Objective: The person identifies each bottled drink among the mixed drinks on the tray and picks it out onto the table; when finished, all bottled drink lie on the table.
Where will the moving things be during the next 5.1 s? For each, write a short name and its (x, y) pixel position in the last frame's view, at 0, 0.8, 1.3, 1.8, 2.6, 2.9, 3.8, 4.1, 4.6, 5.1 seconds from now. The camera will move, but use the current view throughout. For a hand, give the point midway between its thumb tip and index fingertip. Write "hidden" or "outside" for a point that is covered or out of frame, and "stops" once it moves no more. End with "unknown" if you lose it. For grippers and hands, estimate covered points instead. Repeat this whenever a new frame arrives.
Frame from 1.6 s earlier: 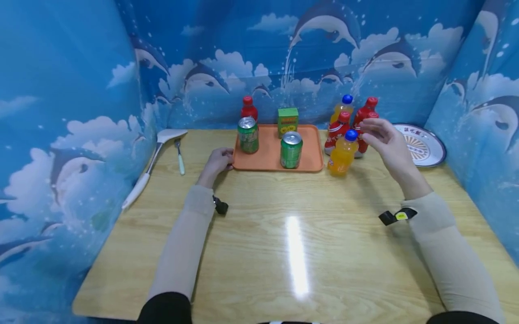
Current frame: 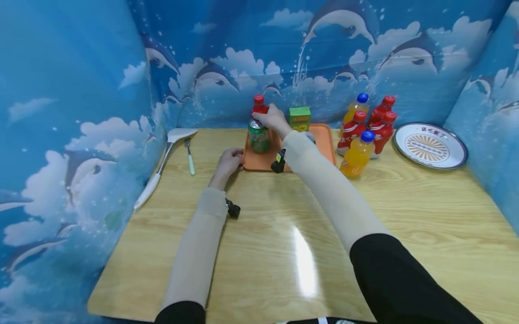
red drink bottle with red cap: (260, 112) (259, 111) (262, 87) (269, 93) (273, 112) (276, 115) (293, 127) (305, 133) (352, 141) (392, 148)
right hand: (261, 109) (256, 113) (258, 82) (267, 81) (273, 98) (279, 100) (296, 107) (309, 111) (353, 118) (399, 128)

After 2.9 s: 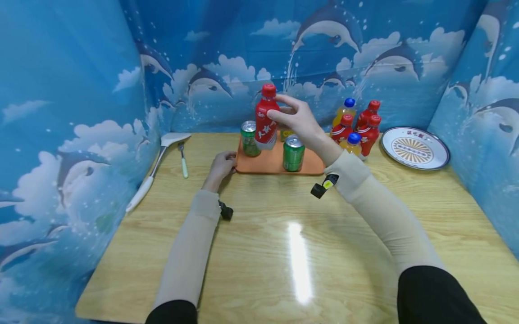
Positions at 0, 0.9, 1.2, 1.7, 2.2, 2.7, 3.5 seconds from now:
red drink bottle with red cap: (266, 118) (283, 129) (294, 134) (338, 142) (375, 149) (381, 152) (381, 157)
right hand: (269, 103) (284, 109) (296, 113) (337, 119) (380, 129) (387, 137) (386, 147)

